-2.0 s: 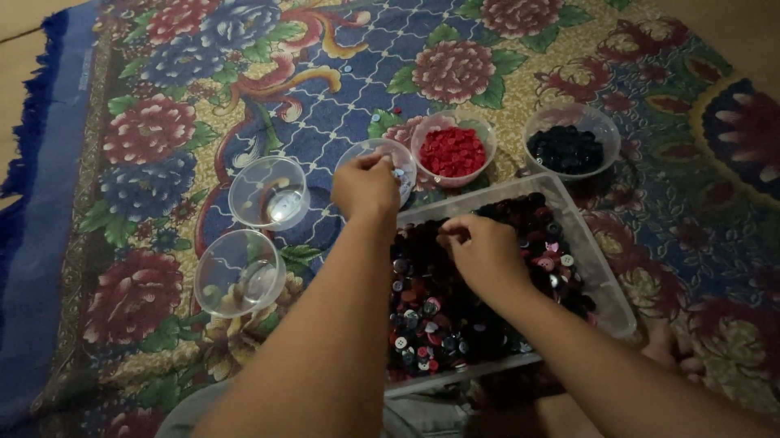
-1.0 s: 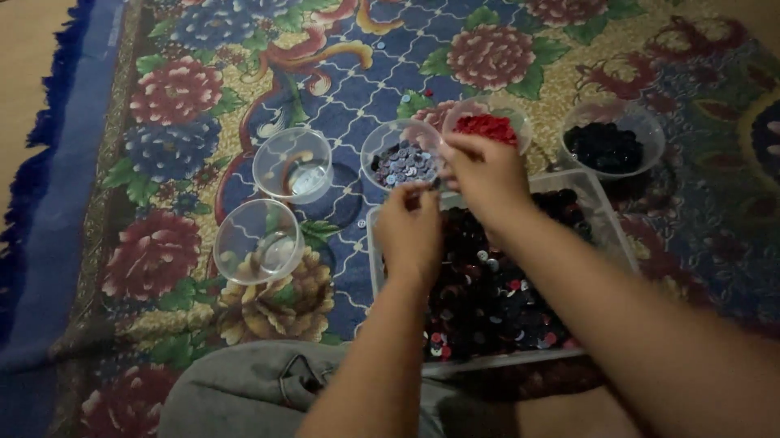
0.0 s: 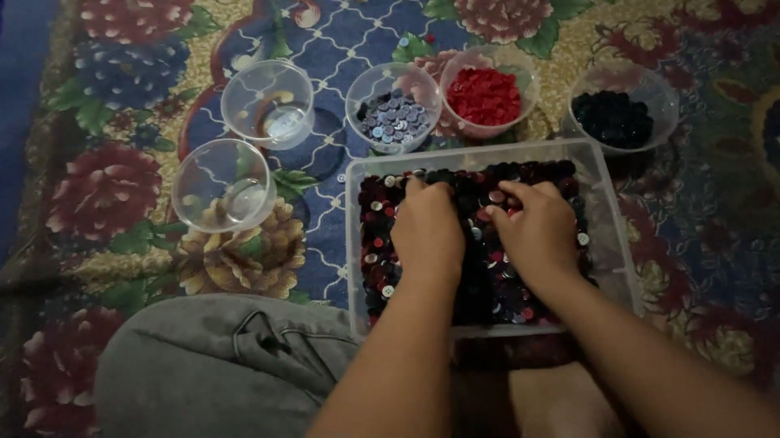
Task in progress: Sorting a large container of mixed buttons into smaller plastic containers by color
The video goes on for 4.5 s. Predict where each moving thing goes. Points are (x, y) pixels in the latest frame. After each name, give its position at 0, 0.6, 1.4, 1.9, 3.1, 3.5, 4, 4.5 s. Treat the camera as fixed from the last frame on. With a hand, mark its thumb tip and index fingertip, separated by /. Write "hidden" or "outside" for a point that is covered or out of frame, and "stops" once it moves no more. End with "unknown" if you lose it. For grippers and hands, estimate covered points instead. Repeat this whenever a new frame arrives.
left hand: (442, 210)/(448, 204) (465, 265)/(469, 251) (428, 221)/(424, 208) (486, 257)/(461, 213) (393, 205)/(399, 197) (403, 217)/(409, 211) (434, 215)/(422, 198) (427, 198)/(430, 198)
right hand: (496, 211)/(505, 188) (508, 274)/(490, 275) (490, 190)/(499, 184) (458, 148)/(463, 153) (497, 228)/(493, 207) (473, 269)/(464, 247) (523, 232)/(512, 211) (480, 250)/(488, 202)

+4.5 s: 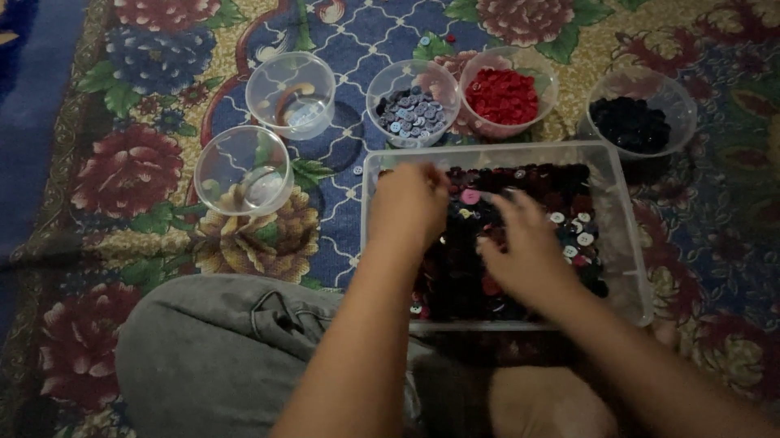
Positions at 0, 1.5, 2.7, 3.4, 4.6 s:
left hand: (437, 191)/(440, 191) (437, 249)/(429, 228) (418, 129)/(410, 112) (434, 244)/(417, 216) (487, 245)/(436, 201)
right hand: (486, 245)/(496, 198) (548, 228)/(552, 200) (595, 200)/(604, 197) (503, 197)/(501, 188) (508, 236)/(499, 221)

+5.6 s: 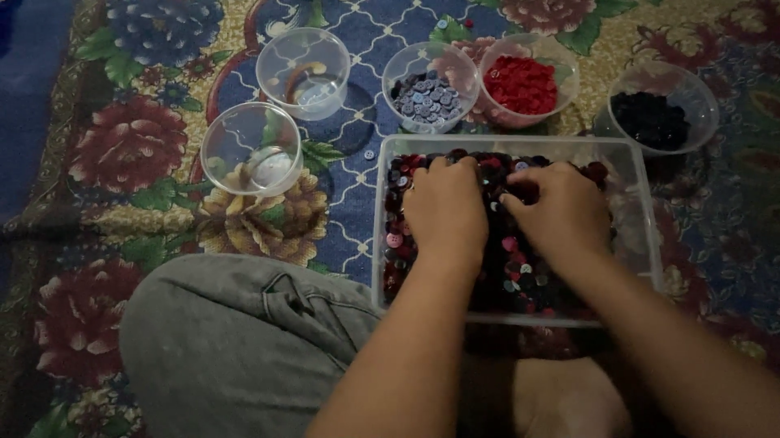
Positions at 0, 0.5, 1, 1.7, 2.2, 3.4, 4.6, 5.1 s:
light blue button: (520, 167) (529, 189) hidden hidden hidden hidden hidden hidden
left hand: (464, 185)/(469, 181) (465, 159)/(462, 165) (433, 142)/(429, 136) (458, 217)/(453, 212) (474, 235)/(469, 219) (404, 199)/(397, 191) (459, 172)/(439, 168) (459, 195)/(466, 181)
right hand: (512, 201)/(511, 187) (542, 193)/(539, 187) (499, 114)/(505, 128) (548, 257)/(535, 233) (531, 192)/(541, 168) (550, 150)/(542, 163) (492, 103)/(489, 103) (568, 206)/(571, 202)

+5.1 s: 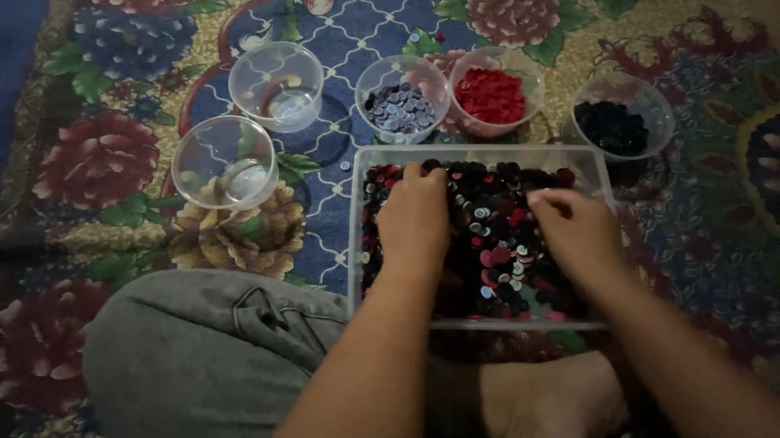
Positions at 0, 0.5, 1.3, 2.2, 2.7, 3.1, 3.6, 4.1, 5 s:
left hand: (430, 200)/(437, 186) (414, 201)/(418, 186) (440, 208)/(430, 203) (454, 188)/(454, 188) (445, 191)/(437, 190) (407, 126)/(382, 102) (433, 188)/(428, 168) (449, 239)/(403, 191) (418, 224)/(417, 228)
right hand: (535, 206)/(538, 202) (519, 232)/(527, 210) (528, 211)/(528, 192) (495, 246)/(490, 241) (498, 219)/(512, 187) (542, 197)/(559, 171) (451, 261)/(434, 216) (529, 270)/(537, 230) (551, 260)/(543, 238)

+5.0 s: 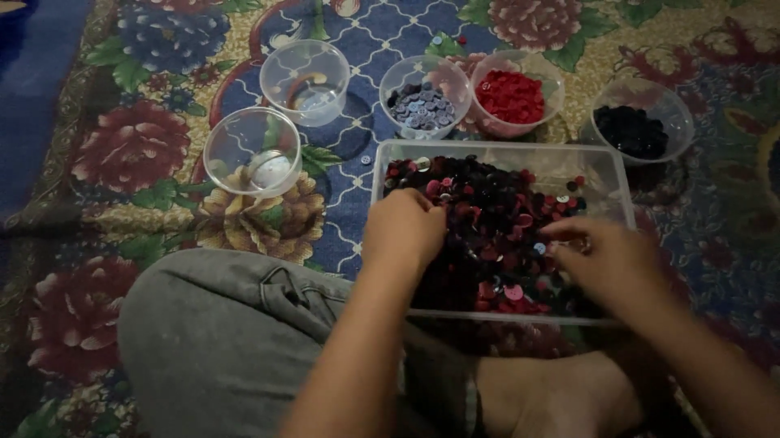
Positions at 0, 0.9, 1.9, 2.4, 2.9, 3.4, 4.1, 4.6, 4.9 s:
light blue button: hidden (505, 225) (436, 196) (427, 191) (432, 191) hidden hidden hidden hidden
light blue button: hidden hidden hidden hidden hidden hidden hidden (524, 227) (538, 218)
left hand: (429, 215)/(428, 220) (501, 230)/(478, 238) (432, 200)/(431, 191) (422, 195)/(433, 190) (428, 194)/(438, 191) (420, 86)/(406, 82) (452, 117)/(435, 91) (486, 237)/(492, 218) (437, 204)/(433, 203)
right hand: (557, 257)/(550, 235) (557, 261)/(549, 249) (545, 250)/(552, 255) (556, 261)/(566, 250) (546, 264)/(550, 254) (552, 252)/(553, 255) (519, 239)/(519, 220) (534, 236)/(536, 230) (553, 223)/(545, 223)

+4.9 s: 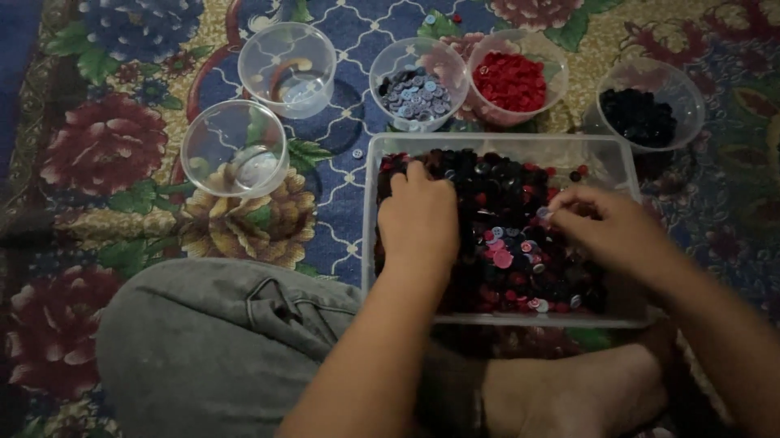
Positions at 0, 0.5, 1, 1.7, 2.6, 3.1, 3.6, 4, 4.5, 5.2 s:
light blue button: hidden hidden hidden hidden (499, 241) (495, 239) (515, 192) hidden hidden hidden
left hand: (436, 202)/(432, 200) (464, 241)/(473, 236) (482, 245)/(480, 239) (489, 243)/(479, 243) (473, 212)/(473, 234) (451, 224)/(454, 232) (451, 216)/(462, 226) (400, 110)/(399, 114) (394, 108)/(384, 109) (439, 212)/(428, 178)
right hand: (560, 220)/(551, 219) (500, 89)/(493, 73) (508, 243)/(501, 230) (538, 217)/(533, 218) (511, 249)/(510, 236) (502, 244)/(500, 237) (516, 192)/(520, 186) (446, 101)/(443, 94) (421, 124)/(421, 119) (495, 209)/(486, 191)

